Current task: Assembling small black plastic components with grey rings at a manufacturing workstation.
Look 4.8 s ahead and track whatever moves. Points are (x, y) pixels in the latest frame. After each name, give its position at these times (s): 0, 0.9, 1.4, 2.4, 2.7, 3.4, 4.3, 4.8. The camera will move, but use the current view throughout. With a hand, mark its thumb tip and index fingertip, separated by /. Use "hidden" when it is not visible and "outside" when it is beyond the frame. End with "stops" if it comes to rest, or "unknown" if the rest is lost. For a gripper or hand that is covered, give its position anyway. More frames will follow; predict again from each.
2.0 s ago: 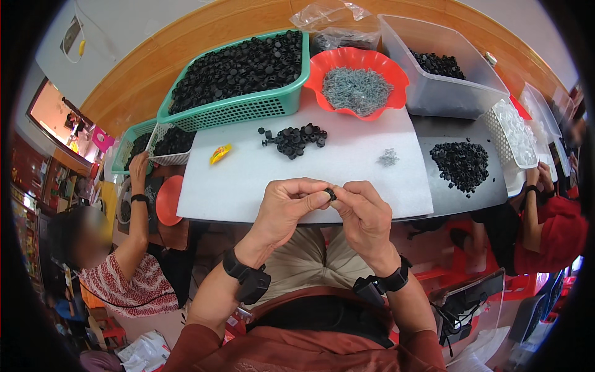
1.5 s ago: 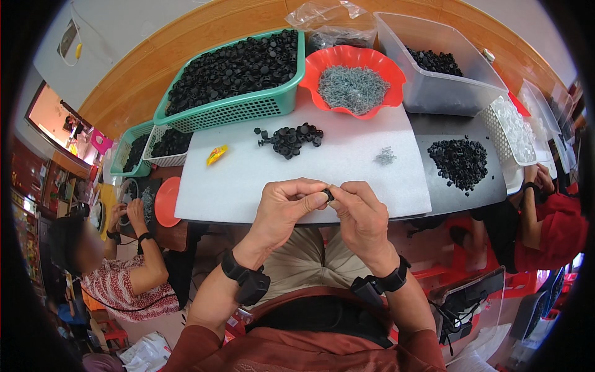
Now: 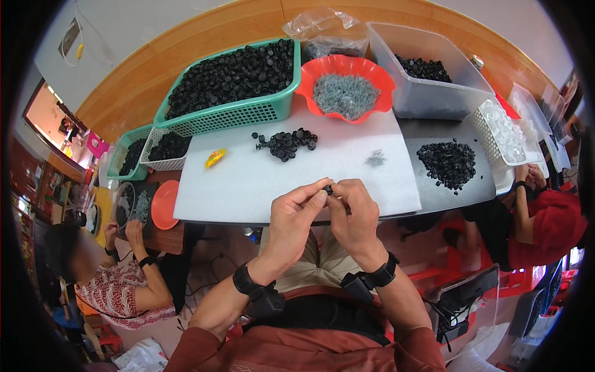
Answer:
black plastic wheel assembly: (328, 190) (325, 199) (324, 198) (265, 150) hidden hidden hidden hidden
left hand: (322, 195)/(328, 181) (315, 194)/(320, 190) (316, 193)/(321, 193) (269, 158)/(267, 151) (193, 91)/(189, 86) (268, 154)/(265, 140) (289, 164)/(286, 152) (290, 164)/(287, 152)
right hand: (328, 195)/(335, 188) (321, 206)/(325, 191) (321, 206)/(326, 193) (323, 207)/(328, 189) (324, 206)/(327, 194) (324, 206)/(327, 195) (315, 155)/(318, 130) (318, 161)/(316, 148)

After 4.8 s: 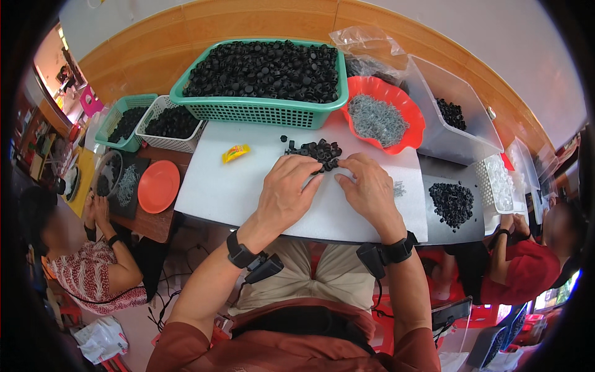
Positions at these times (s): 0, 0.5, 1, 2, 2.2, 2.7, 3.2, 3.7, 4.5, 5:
round black plastic cap: hidden hidden (330, 172) (330, 172) (330, 172) (330, 172) (330, 173) (338, 185) (355, 208) (360, 204)
left hand: (318, 178)/(318, 166) (316, 177)/(316, 165) (313, 174)/(312, 162) (307, 169)/(305, 155) (308, 170)/(307, 157) (310, 171)/(311, 161) (311, 171)/(311, 163) (317, 180)/(320, 169) (349, 213)/(349, 204) (356, 211)/(355, 203)
right hand: (341, 179)/(342, 165) (335, 178)/(334, 165) (340, 157)/(327, 143) (338, 146)/(330, 133) (346, 166)/(343, 157) (345, 175)/(338, 166) (334, 180)/(335, 170) (334, 195)/(340, 182) (396, 203)/(398, 193) (404, 180)/(400, 177)

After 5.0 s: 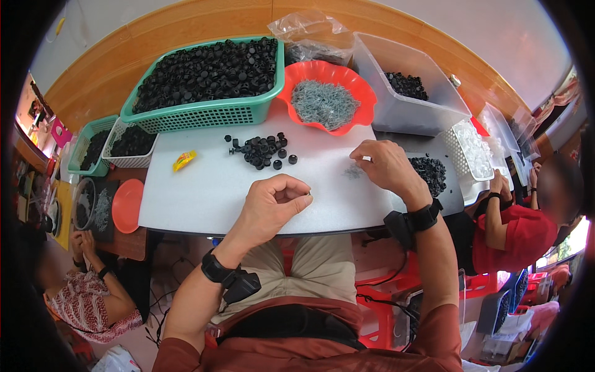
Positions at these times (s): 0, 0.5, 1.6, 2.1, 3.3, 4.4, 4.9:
thin metal pin: hidden hidden hidden (338, 195) (312, 203) hidden (321, 200)
right hand: (362, 161)/(357, 158) (362, 160)/(357, 159) (368, 163)/(361, 157) (342, 200)/(345, 193) (320, 206)/(316, 199) (307, 207)/(309, 186) (310, 205)/(315, 191)

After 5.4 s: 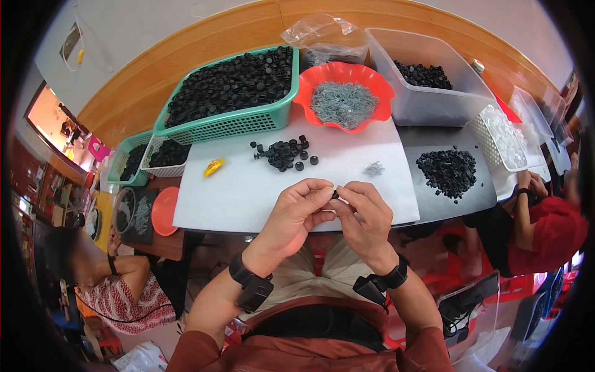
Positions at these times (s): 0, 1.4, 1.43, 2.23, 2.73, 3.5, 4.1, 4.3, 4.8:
round black plastic cap: (335, 194) (348, 192) (348, 193) (349, 190) (346, 192) (325, 192) stops
thin metal pin: (342, 201) (341, 189) (341, 189) (341, 187) (339, 189) (320, 190) hidden hidden hidden
round black plastic cap: (299, 166) (311, 184) (311, 186) (315, 191) (316, 188) (313, 187) (315, 188) stops
left hand: (324, 192)/(331, 187) (311, 192)/(312, 179) (311, 192)/(313, 180) (314, 199)/(320, 187) (310, 188)/(316, 180) (301, 186)/(311, 177) (305, 188)/(313, 179) (307, 189)/(315, 180) (311, 193)/(318, 184)
right hand: (333, 202)/(336, 189) (347, 199)/(351, 190) (347, 199)/(351, 190) (347, 197)/(351, 188) (344, 198)/(347, 189) (326, 198)/(329, 186) (321, 195)/(323, 183) (322, 199)/(324, 187) (325, 199)/(325, 186)

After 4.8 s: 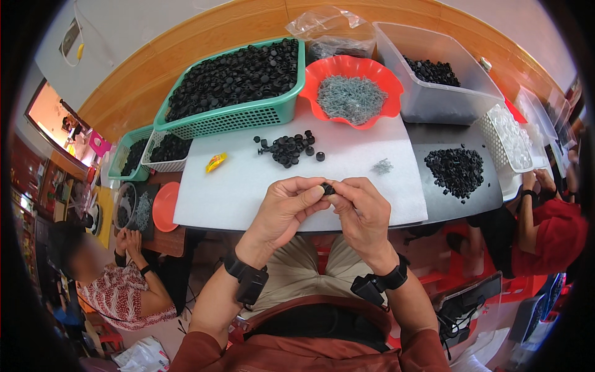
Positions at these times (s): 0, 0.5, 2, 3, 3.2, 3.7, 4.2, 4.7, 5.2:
left hand: (317, 190)/(324, 181) (318, 190)/(327, 182) (325, 189)/(335, 182) (326, 194)/(328, 182) (327, 194)/(330, 185) (323, 191)/(326, 182) (323, 184)/(324, 177) (225, 111)/(223, 110) (180, 104)/(178, 103)

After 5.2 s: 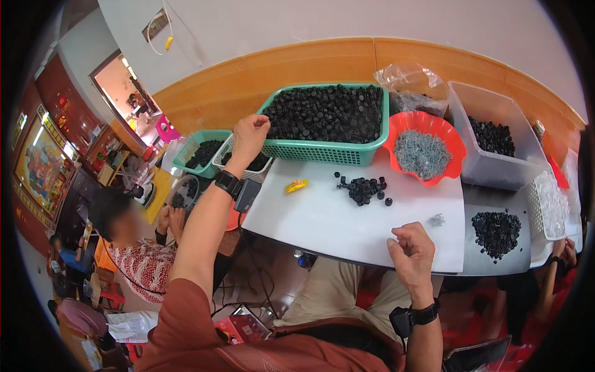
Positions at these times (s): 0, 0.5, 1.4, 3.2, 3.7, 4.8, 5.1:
small black plastic piece: (338, 186) (338, 186) (343, 198) hidden hidden (386, 230) (389, 233)
left hand: (267, 123)/(265, 121) (332, 171)/(332, 164) (342, 207)/(344, 198) (379, 241)/(380, 234) (379, 240)/(379, 234) (383, 236)/(387, 226) (381, 234)/(388, 228)
right hand: (390, 244)/(392, 235) (389, 243)/(391, 233) (389, 245)/(391, 235) (447, 213)/(440, 211) (448, 214)/(441, 205) (404, 250)/(409, 242) (393, 246)/(397, 239)

